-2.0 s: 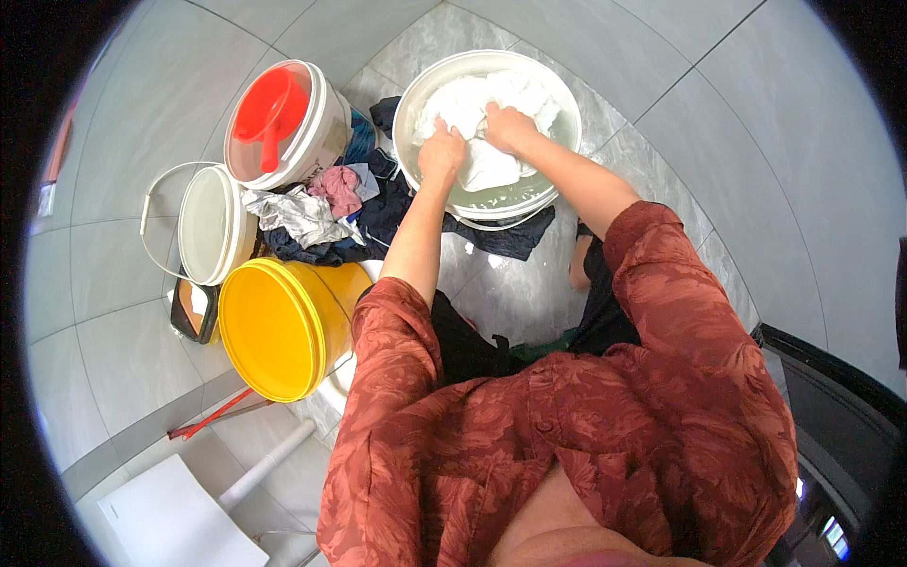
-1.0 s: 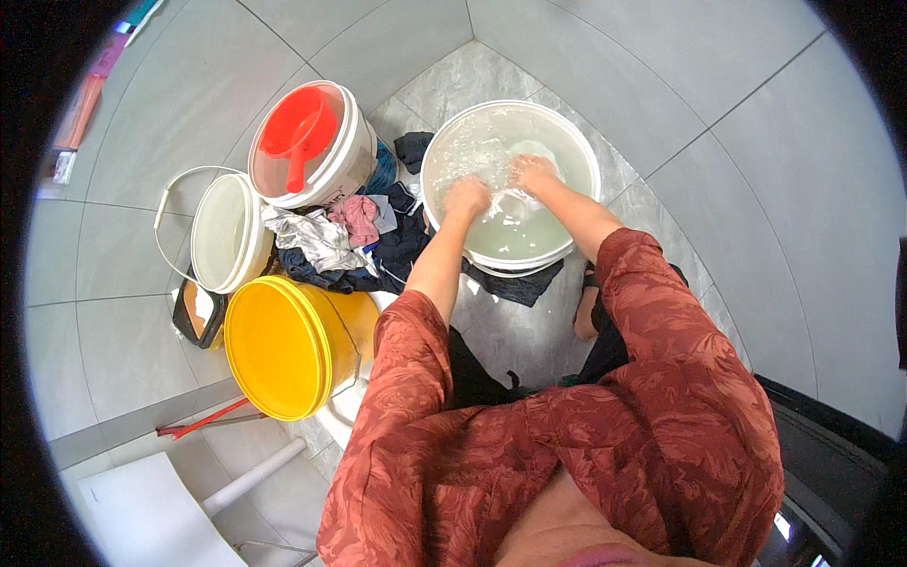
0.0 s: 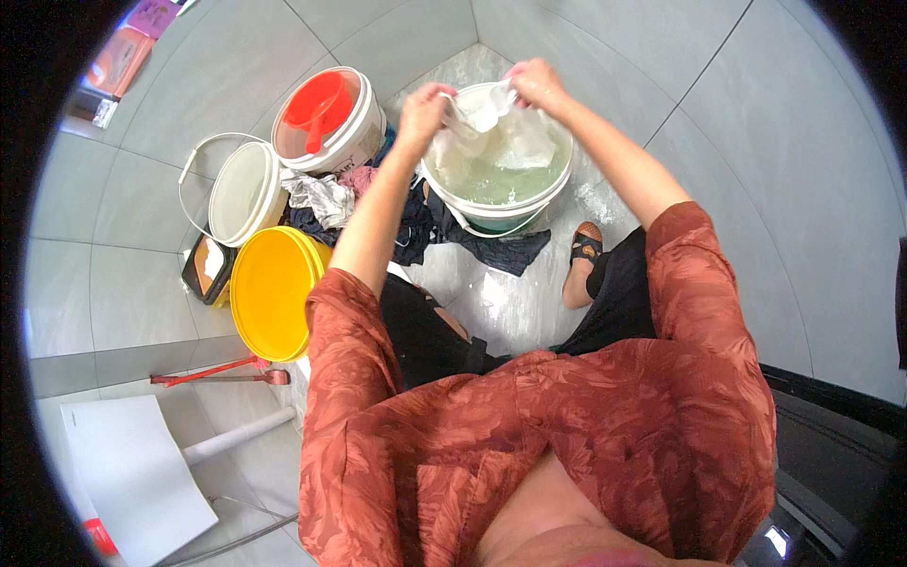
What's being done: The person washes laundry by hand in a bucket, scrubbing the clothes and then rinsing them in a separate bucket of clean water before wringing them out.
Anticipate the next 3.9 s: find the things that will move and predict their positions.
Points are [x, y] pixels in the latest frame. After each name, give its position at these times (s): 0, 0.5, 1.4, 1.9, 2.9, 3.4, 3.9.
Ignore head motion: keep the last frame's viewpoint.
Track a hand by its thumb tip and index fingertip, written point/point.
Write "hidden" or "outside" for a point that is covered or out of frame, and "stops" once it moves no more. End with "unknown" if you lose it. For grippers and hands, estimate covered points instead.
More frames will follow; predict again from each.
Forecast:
white garment: [486, 130] [505, 140] [462, 71] [476, 98] [495, 120] [499, 148] [476, 120]
left hand: [447, 99]/[456, 94] [487, 149]/[481, 147] outside [409, 113]/[422, 147] [490, 123]/[504, 127] [511, 142]/[500, 135] [447, 103]/[488, 101]
right hand: [511, 79]/[508, 83] [517, 115]/[516, 117] [475, 111]/[478, 90] [503, 71]/[499, 51] [497, 92]/[487, 93] [485, 116]/[503, 99] [494, 70]/[474, 91]

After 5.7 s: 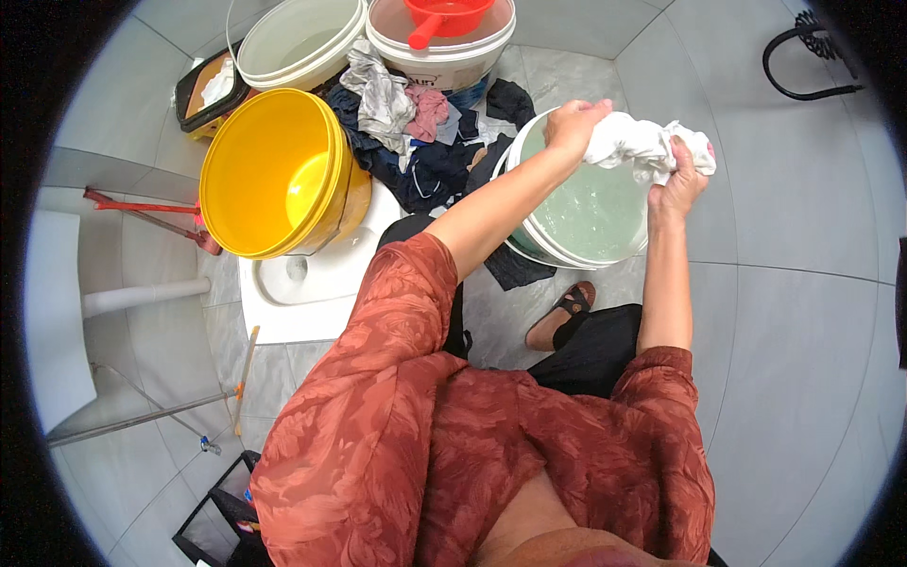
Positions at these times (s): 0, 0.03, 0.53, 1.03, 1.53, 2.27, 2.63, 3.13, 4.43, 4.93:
white garment: [645, 146] [639, 144] [639, 151] [617, 171] [543, 99] [311, 166] [309, 178] stops
light grey underwear with black waistband: [380, 96] [380, 96] [380, 96] [380, 96] [380, 96] [380, 96] [379, 81] [459, 44] [552, 201] [576, 194]
left hand: [609, 114]/[585, 106] [602, 106]/[584, 106] [637, 175]/[636, 169] [637, 230]/[642, 224] [486, 64]/[495, 67] [303, 113]/[296, 107] [393, 99]/[369, 95] outside [546, 196]/[541, 184] [575, 157]/[573, 160]
right hand: [670, 140]/[688, 134] [668, 139]/[685, 133] [628, 143]/[617, 143] [625, 172]/[616, 177] [623, 132]/[596, 139] [557, 183]/[556, 189] [559, 185]/[556, 189] [559, 158]/[561, 140] [557, 187]/[563, 189] [607, 158]/[603, 151]

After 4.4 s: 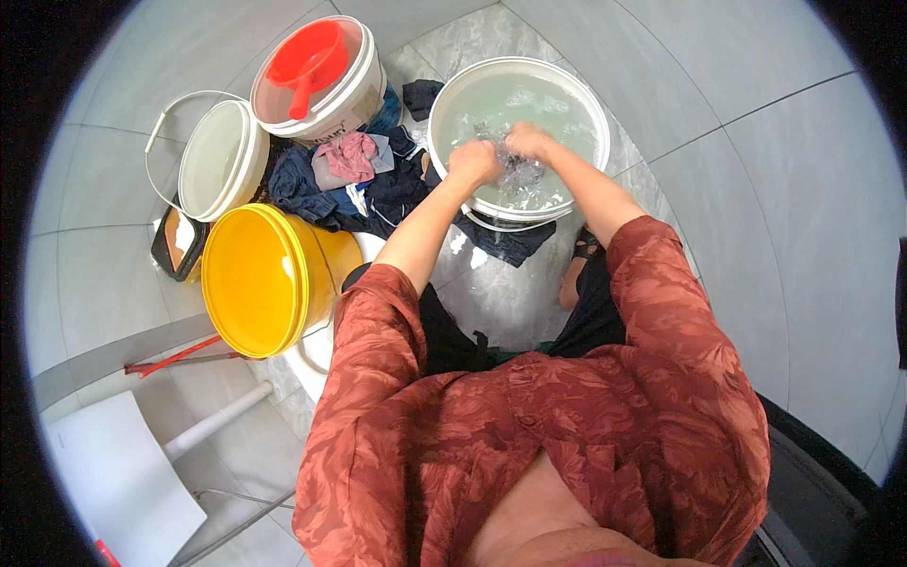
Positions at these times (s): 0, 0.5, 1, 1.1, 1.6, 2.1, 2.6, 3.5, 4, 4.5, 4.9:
light grey underwear with black waistband: [507, 164] [518, 150] [520, 147] [521, 139] [513, 130] [504, 152] [512, 154] [518, 135] [506, 156] [511, 156] [510, 130]
left hand: [495, 165]/[487, 156] [492, 116]/[492, 120] [491, 115]/[473, 114] [484, 119]/[467, 117] [461, 95]/[472, 89] [488, 150]/[481, 146] [498, 153]/[493, 145] [463, 113]/[467, 112] [491, 156]/[487, 153] [467, 123]/[471, 119] [466, 81]/[483, 82]
right hand: [504, 150]/[513, 147] [523, 98]/[518, 93] [525, 88]/[522, 84] [528, 77]/[522, 73] [561, 75]/[564, 71] [516, 141]/[509, 134] [520, 127]/[521, 128] [575, 82]/[567, 68] [518, 144]/[513, 139] [563, 106]/[558, 103] [549, 77]/[538, 83]

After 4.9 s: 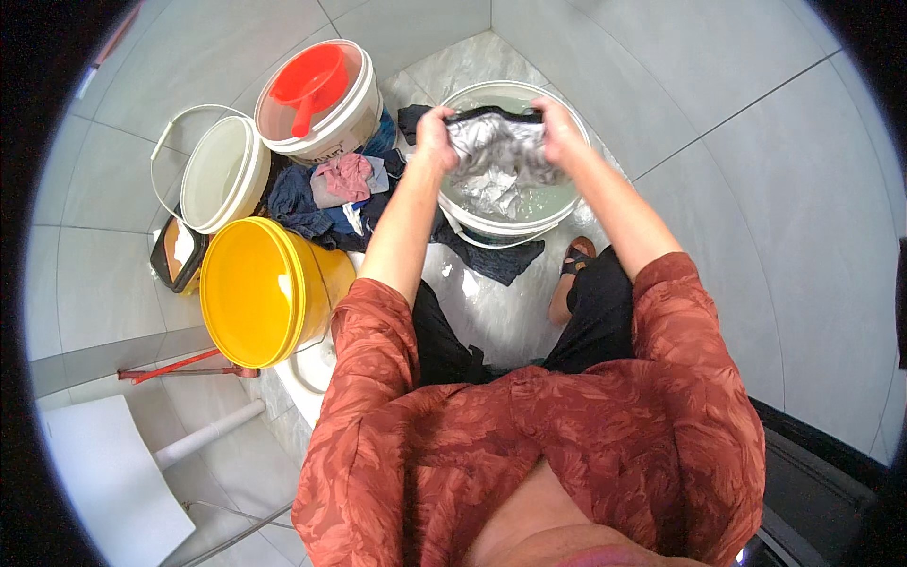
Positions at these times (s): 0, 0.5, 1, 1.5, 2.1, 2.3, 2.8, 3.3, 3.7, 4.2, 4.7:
light grey underwear with black waistband: [497, 150] [504, 165] [512, 178] [514, 175] [506, 195] [518, 153] [469, 149] [499, 136] [458, 142] [500, 160] [500, 168]
left hand: [457, 106]/[473, 108] [471, 119]/[477, 126] [468, 117]/[483, 115] [492, 107]/[494, 116] [466, 117]/[480, 132] [498, 137]/[518, 162] [475, 123]/[495, 120] [482, 116]/[498, 114] [472, 129]/[486, 124] [475, 110]/[501, 123] [470, 144]/[485, 167]
right hand: [533, 101]/[523, 107] [454, 134]/[466, 138] [453, 128]/[465, 133] [504, 89]/[512, 106] [505, 164]/[502, 158] [516, 103]/[512, 95] [466, 131]/[476, 126] [516, 94]/[522, 102] [470, 127]/[480, 130] [483, 134]/[497, 136] [501, 148]/[496, 137]

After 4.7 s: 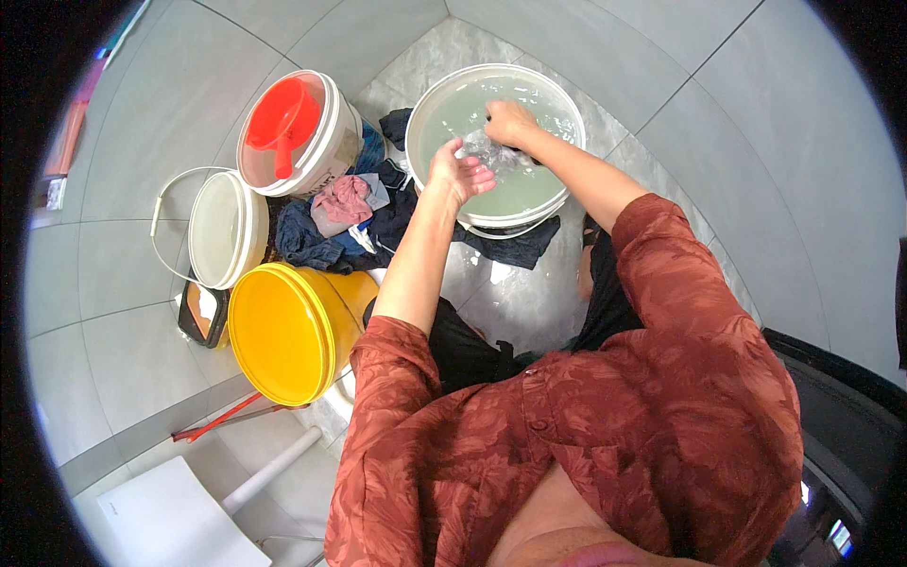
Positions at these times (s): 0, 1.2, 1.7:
left hand: [459, 137]/[481, 156] [459, 110]/[479, 128] [457, 125]/[472, 129]
right hand: [491, 133]/[484, 123] [490, 157]/[489, 147] [486, 132]/[492, 118]

